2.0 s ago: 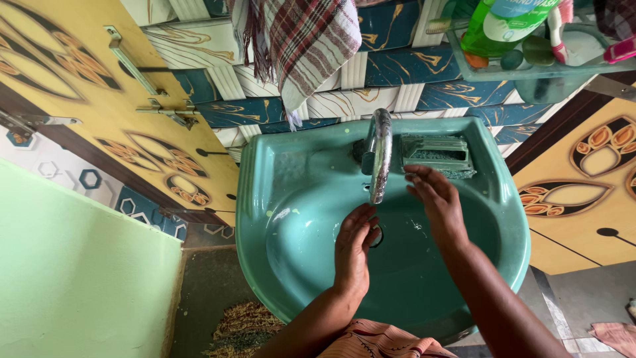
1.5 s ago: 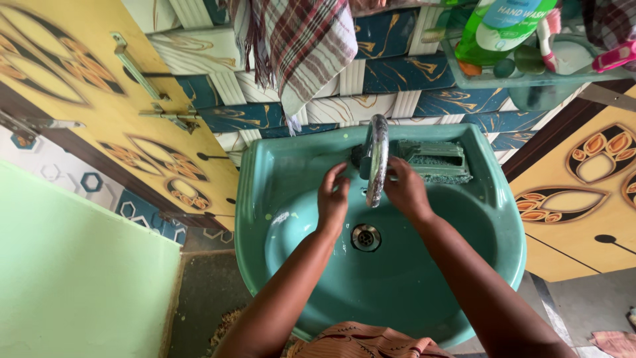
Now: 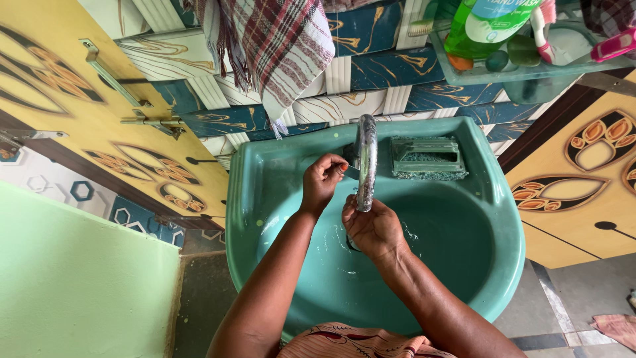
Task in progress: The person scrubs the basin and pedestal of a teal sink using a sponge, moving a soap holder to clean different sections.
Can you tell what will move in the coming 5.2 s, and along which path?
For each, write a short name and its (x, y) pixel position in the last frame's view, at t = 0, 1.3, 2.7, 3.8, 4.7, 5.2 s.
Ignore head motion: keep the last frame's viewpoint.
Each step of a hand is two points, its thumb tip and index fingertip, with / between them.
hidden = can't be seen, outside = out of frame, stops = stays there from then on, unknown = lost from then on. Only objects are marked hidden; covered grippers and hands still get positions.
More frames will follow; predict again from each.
chrome tap lever: (352, 157) (353, 172) stops
left hand: (347, 165)/(346, 165) (336, 194)/(341, 188) (263, 225)/(265, 215) (346, 246)/(351, 235) (326, 227)/(331, 217) (365, 225)/(367, 212)
right hand: (368, 196)/(355, 194) (374, 203)/(366, 200) (301, 201)/(293, 201) (415, 263)/(418, 272) (356, 188)/(352, 193) (435, 134)/(427, 120)

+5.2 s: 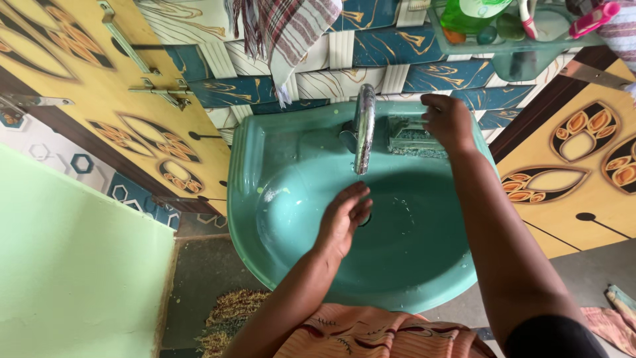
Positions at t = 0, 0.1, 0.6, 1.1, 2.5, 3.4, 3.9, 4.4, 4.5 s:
green scrub sponge with plastic handle: (413, 137) (413, 137) (413, 137) (413, 137) (413, 137) (412, 145) (411, 132) (429, 174) (448, 189)
left hand: (357, 194)/(360, 184) (346, 187)/(348, 178) (331, 188)/(333, 181) (341, 197)/(344, 186) (323, 206)/(322, 191) (332, 226)/(328, 209) (417, 165)/(405, 130) (423, 210)/(413, 178) (422, 229)/(416, 199)
right hand: (426, 112)/(419, 99) (428, 121)/(417, 116) (406, 114)/(405, 122) (445, 172)/(436, 173) (382, 132)/(380, 126) (431, 136)/(410, 128) (410, 134)/(402, 120) (423, 184)/(417, 171) (424, 200)/(421, 191)

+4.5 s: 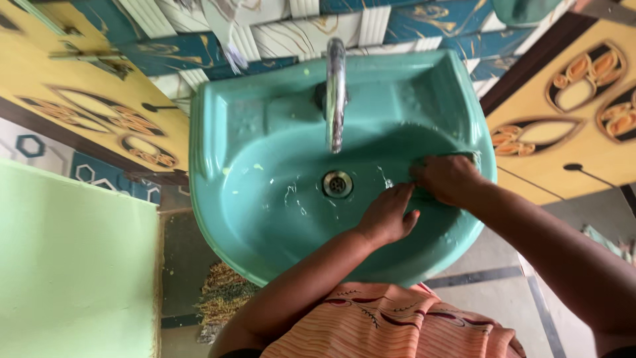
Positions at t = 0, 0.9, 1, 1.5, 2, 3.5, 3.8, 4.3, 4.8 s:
green scrub sponge with plastic handle: (445, 174) (384, 240) (417, 235) (262, 218) (278, 227) (418, 145) (336, 155) (256, 140) (253, 134)
left hand: (415, 213)/(409, 181) (360, 252)/(362, 219) (386, 274)/(388, 236) (336, 262)/(331, 233) (344, 273)/(349, 249) (342, 237)/(347, 218) (328, 239)/(330, 218) (245, 178)/(227, 157) (244, 164)/(225, 145)
right hand: (417, 181)/(414, 171) (375, 234)/(376, 229) (405, 225)/(409, 221) (292, 218)/(287, 198) (299, 205)/(300, 205) (402, 166)/(409, 155) (338, 170)/(335, 156) (273, 114)/(287, 111) (280, 113)/(290, 112)

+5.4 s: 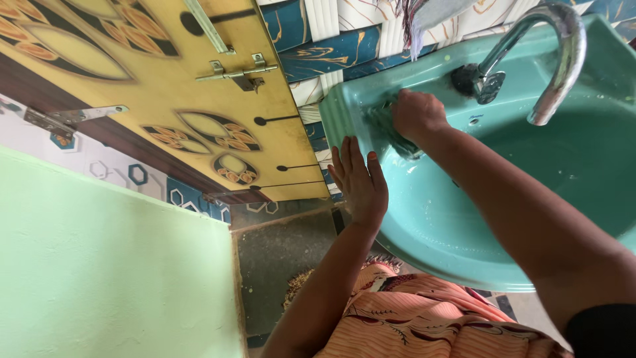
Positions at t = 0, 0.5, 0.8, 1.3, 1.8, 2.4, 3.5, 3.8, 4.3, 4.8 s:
green scrub sponge with plastic handle: (396, 127) (424, 95) (363, 107) (374, 106) (377, 164) (385, 168) (368, 128) (353, 106) (352, 125) (378, 143)
left hand: (372, 154)/(354, 137) (372, 155)/(354, 139) (370, 158)/(353, 140) (368, 159)/(351, 141) (350, 160)/(321, 144) (341, 169)/(311, 149) (332, 200)/(328, 183) (309, 213)/(307, 197) (294, 229)/(295, 212) (337, 206)/(337, 189)
right hand: (393, 106)/(404, 101) (423, 81)/(435, 75) (369, 90)/(380, 85) (383, 90)/(397, 84) (374, 139)/(377, 127) (383, 150)/(386, 129) (343, 145)/(342, 134) (331, 128)/(335, 119) (332, 141)/(331, 136) (374, 170)/(361, 152)

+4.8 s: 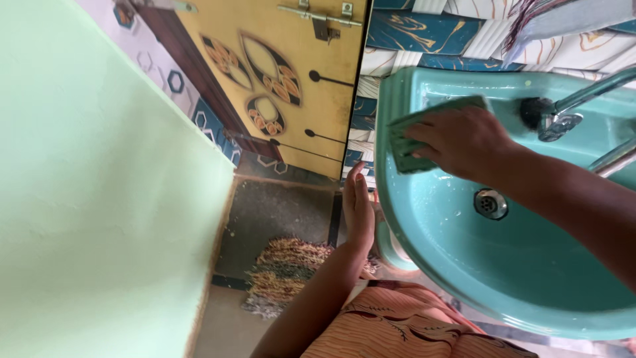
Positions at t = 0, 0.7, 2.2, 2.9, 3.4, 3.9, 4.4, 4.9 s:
green scrub sponge with plastic handle: (429, 132) (437, 117) (427, 81) (475, 77) (449, 76) (387, 105) (395, 210) (429, 90)
left hand: (359, 178)/(364, 163) (377, 128)/(385, 113) (390, 90)/(388, 79) (407, 93)/(409, 89) (403, 88)/(405, 76) (358, 118)/(356, 113) (365, 216)/(366, 205) (405, 92)/(414, 68)
right hand: (413, 157)/(408, 135) (404, 125)/(403, 123) (398, 90)/(398, 82) (424, 100)/(427, 94) (411, 92)/(415, 87) (355, 122)/(358, 120) (347, 167)/(347, 153) (431, 90)/(441, 72)

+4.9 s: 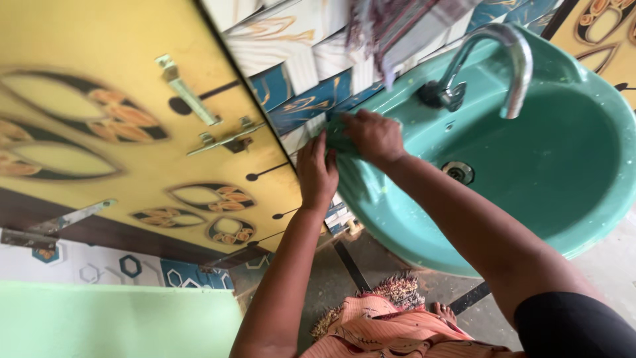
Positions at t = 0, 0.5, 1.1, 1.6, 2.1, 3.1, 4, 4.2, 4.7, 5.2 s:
green scrub sponge with plastic handle: (348, 134) (369, 134) (400, 135) (388, 106) (387, 96) (383, 134) (372, 175) (393, 212) (377, 236) (558, 217)
left hand: (332, 150)/(325, 130) (357, 161)/(350, 141) (433, 181)/(419, 147) (424, 152)/(410, 125) (395, 152)/(384, 126) (382, 154)/(371, 136) (369, 195)/(359, 180) (389, 206)/(381, 191) (362, 245)/(339, 225) (400, 277)/(378, 254)
right hand: (349, 134)/(346, 117) (387, 131)/(384, 105) (406, 133)/(412, 100) (398, 109)/(407, 83) (397, 90)/(411, 70) (384, 128)/(379, 109) (360, 203)/(348, 187) (388, 219)/(382, 209) (376, 224)/(360, 207) (560, 220)/(531, 202)

